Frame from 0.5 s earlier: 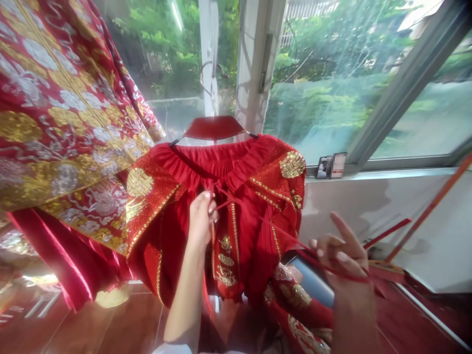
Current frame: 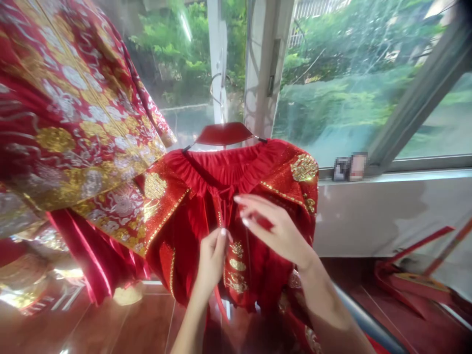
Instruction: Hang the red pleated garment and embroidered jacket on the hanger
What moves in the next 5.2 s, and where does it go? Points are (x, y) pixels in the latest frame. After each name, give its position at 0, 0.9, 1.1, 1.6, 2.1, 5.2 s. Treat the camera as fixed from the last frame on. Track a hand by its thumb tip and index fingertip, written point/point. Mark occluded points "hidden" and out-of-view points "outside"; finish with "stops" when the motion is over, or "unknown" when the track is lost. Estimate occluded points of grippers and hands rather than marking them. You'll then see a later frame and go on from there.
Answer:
red pleated garment with gold embroidery: (232, 216) (236, 217) (232, 220) (227, 216) (238, 225) (196, 296)
left hand: (225, 229)/(228, 246) (227, 218)/(226, 203) (219, 212)/(223, 205) (212, 222)/(220, 223) (198, 192)/(187, 191) (92, 286)/(87, 282)
right hand: (246, 220)/(233, 202) (249, 338)/(259, 343) (230, 263)/(224, 253) (226, 234)/(223, 245) (278, 211)/(276, 207) unknown

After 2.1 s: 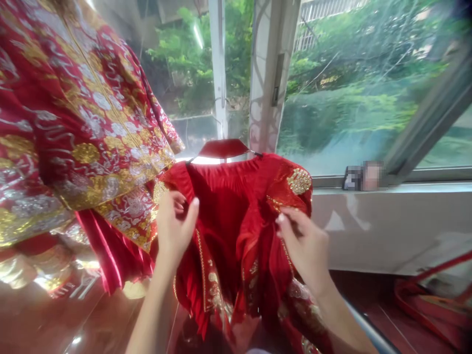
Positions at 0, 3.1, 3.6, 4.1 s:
red pleated garment with gold embroidery: (232, 231) (193, 290) (222, 265) (216, 236)
left hand: (198, 201)/(189, 199) (110, 273)/(107, 269) (141, 213)/(140, 209) (141, 150)/(142, 150)

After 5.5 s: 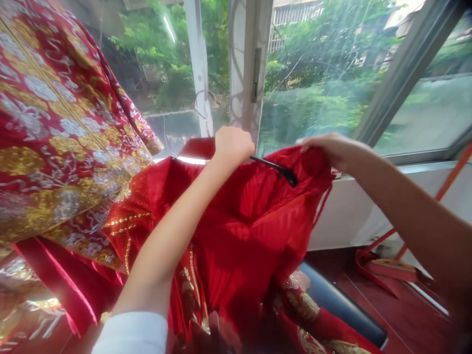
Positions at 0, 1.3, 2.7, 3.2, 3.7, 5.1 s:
left hand: (247, 142)/(243, 146) (131, 227)/(147, 209) (163, 165)/(163, 170) (160, 159)/(168, 176) (169, 191)/(173, 175) (170, 186)/(171, 161)
right hand: (306, 139)/(306, 145) (200, 158)/(213, 157) (263, 170)/(254, 163) (258, 146)/(261, 162) (264, 186)/(248, 176) (187, 262)/(181, 273)

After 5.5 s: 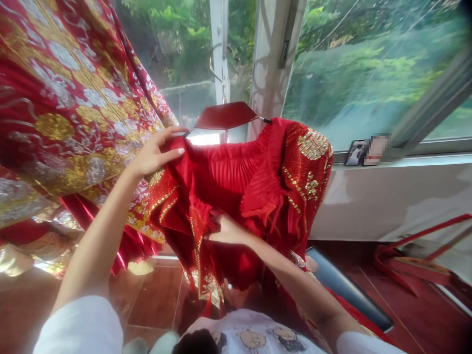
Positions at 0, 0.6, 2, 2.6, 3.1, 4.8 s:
left hand: (186, 151)/(189, 129) (183, 143)/(187, 144) (169, 142)/(170, 153) (171, 156)/(172, 123) (180, 140)/(180, 144) (172, 138)/(159, 156)
right hand: (205, 239)/(201, 229) (237, 208)/(232, 191) (285, 132)/(272, 119) (287, 133)/(273, 119) (290, 122)/(287, 131) (283, 137)/(281, 123)

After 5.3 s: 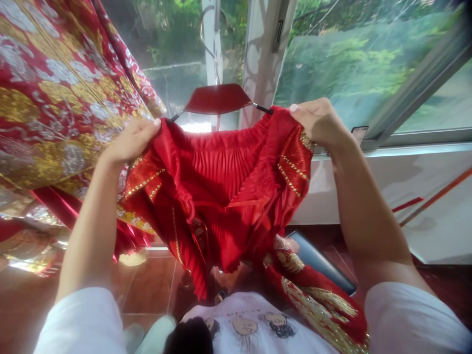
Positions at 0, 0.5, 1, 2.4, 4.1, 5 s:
left hand: (162, 119)/(148, 142) (156, 124)/(158, 140) (213, 243)/(218, 243) (221, 234)/(223, 234) (229, 223)/(232, 228) (208, 214)/(216, 215)
right hand: (285, 105)/(310, 122) (299, 103)/(294, 117) (221, 213)/(226, 213) (224, 230)/(229, 243) (248, 171)/(236, 179) (217, 223)/(218, 234)

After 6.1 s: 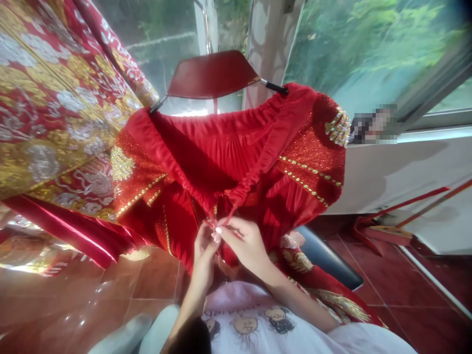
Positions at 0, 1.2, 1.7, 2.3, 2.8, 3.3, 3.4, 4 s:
red pleated garment with gold embroidery: (225, 182) (226, 187) (224, 190) (223, 186) (223, 186) (220, 188) stops
left hand: (220, 235)/(216, 221) (120, 261)/(117, 268) (126, 250)/(110, 249) (218, 216)/(208, 209) (197, 224)/(198, 221) (106, 243)/(87, 241) (152, 229)/(149, 224) (221, 201)/(220, 213)
right hand: (217, 229)/(214, 233) (224, 226)/(225, 232) (221, 223)/(222, 228) (222, 227)/(224, 235) (221, 226)/(219, 229) (240, 210)/(236, 202) (235, 212)/(229, 208) (236, 207)/(226, 210)

